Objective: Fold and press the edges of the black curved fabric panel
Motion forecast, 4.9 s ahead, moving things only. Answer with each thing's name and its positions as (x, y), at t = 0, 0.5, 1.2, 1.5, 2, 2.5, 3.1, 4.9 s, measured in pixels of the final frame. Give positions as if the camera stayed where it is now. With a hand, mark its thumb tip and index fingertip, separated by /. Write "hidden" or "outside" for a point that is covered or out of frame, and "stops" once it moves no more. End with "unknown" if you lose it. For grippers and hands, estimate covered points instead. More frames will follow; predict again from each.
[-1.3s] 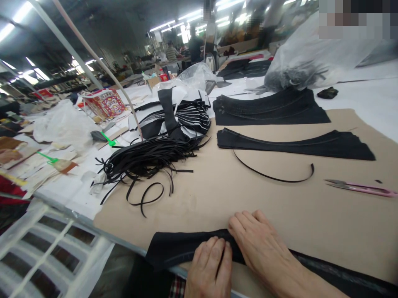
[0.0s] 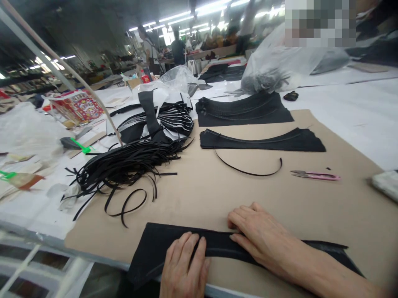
black curved fabric panel: (225, 244) (227, 245) (264, 252) (299, 267) (271, 253) (271, 248) (275, 251) (277, 221)
thin black reinforcing strip: (221, 233) (219, 230) (244, 232) (268, 233) (235, 227) (230, 219) (229, 217) (193, 188)
left hand: (201, 256)/(205, 241) (203, 248)/(207, 242) (253, 236)/(262, 232) (289, 243)/(305, 245) (330, 253)/(360, 261) (335, 243)/(354, 249) (355, 252)/(376, 267) (118, 171)/(118, 169)
right hand: (236, 235)/(235, 236) (250, 230)/(253, 237) (347, 253)/(321, 233) (375, 268)/(358, 257) (387, 277)/(384, 277) (382, 274)/(372, 270) (377, 268)/(360, 274) unknown

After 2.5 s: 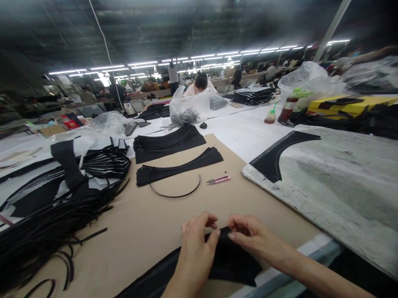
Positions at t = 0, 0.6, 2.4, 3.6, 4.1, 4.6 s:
black curved fabric panel: (177, 263) (172, 264) (190, 232) (144, 249) (202, 224) (197, 224)
thin black reinforcing strip: (176, 250) (172, 249) (126, 237) (159, 209) (181, 267) (181, 267)
left hand: (214, 231)/(221, 229) (214, 232)/(224, 236) outside (89, 198)/(97, 204) (96, 195)/(127, 183) (137, 266)/(151, 251)
right hand: (231, 238)/(232, 238) (223, 237)/(221, 246) unknown

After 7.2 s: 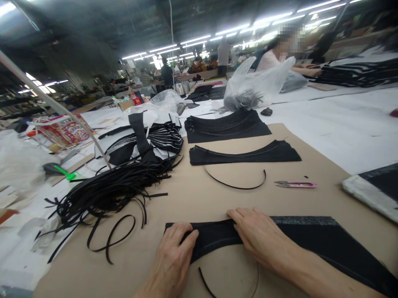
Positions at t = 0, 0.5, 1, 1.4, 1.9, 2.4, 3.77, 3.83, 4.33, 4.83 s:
black curved fabric panel: (243, 231) (244, 231) (242, 231) (243, 232) (242, 231) (241, 232) (254, 251) (253, 252) (253, 248) (250, 245)
thin black reinforcing strip: (258, 273) (259, 266) (263, 268) (262, 266) (262, 260) (258, 253) (288, 289) (289, 294) (281, 279) (281, 279)
left hand: (190, 242)/(202, 231) (216, 225)/(219, 225) (217, 221)/(220, 225) (218, 222)/(222, 225) (208, 242)/(221, 232) (203, 234)/(213, 225) (187, 245)/(200, 231) (189, 252)/(205, 239) (192, 244)/(201, 228) (190, 249)/(203, 234)
right hand: (244, 225)/(229, 223) (242, 223)/(233, 223) (246, 223)/(240, 227) (246, 223)/(238, 223) (244, 221)/(238, 219) (245, 221)/(240, 221) (281, 260)/(261, 250) (281, 262)/(264, 257) (296, 267)/(269, 244) (271, 239)/(264, 229)

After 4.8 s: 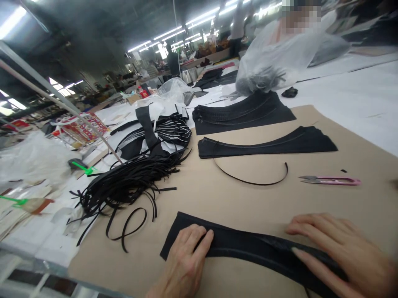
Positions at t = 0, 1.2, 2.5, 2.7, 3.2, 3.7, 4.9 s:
black curved fabric panel: (267, 250) (251, 246) (269, 251) (267, 251) (263, 251) hidden (250, 245)
thin black reinforcing strip: (306, 290) hidden (274, 245) (272, 244) (231, 218) (217, 218) (253, 235)
left hand: (199, 247)/(213, 232) (200, 248)/(211, 232) (218, 243)/(233, 228) (222, 245)/(240, 236) (222, 247)/(236, 235) unknown
right hand: (295, 245)/(285, 232) (214, 224)/(215, 223) (280, 245)/(278, 252) (272, 243)/(280, 255) (236, 213)/(246, 219) (220, 219)/(230, 221) (255, 241)/(262, 241)

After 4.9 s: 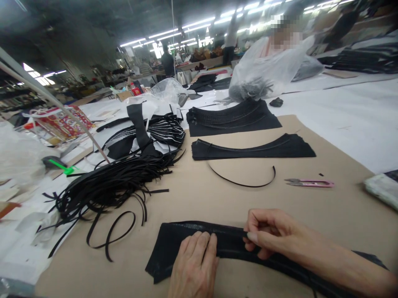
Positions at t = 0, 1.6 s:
thin black reinforcing strip: (247, 236) (204, 224)
left hand: (214, 254)/(216, 237) (189, 248)/(202, 227)
right hand: (249, 242)/(255, 242) (204, 218)/(204, 226)

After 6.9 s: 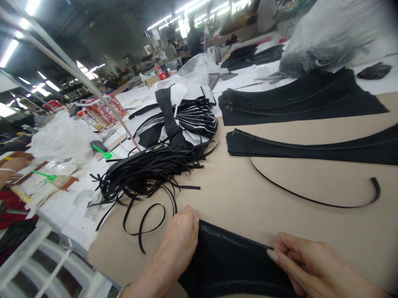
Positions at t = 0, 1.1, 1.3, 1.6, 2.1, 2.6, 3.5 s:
black curved fabric panel: (292, 273) (318, 285) (323, 289) (321, 288) (319, 288) (309, 282) (310, 283)
left hand: (194, 215)/(196, 227) (193, 220)/(196, 229) (193, 221)/(197, 229) (194, 221)/(196, 229) (194, 221)/(196, 230) (191, 218)/(192, 228) (208, 246)/(220, 230)
right hand: (265, 253)/(285, 276) (273, 247)/(287, 271) (274, 247)/(286, 270) (273, 245)/(281, 265) (273, 245)/(277, 263) (270, 246)/(275, 263) (272, 246)/(273, 260)

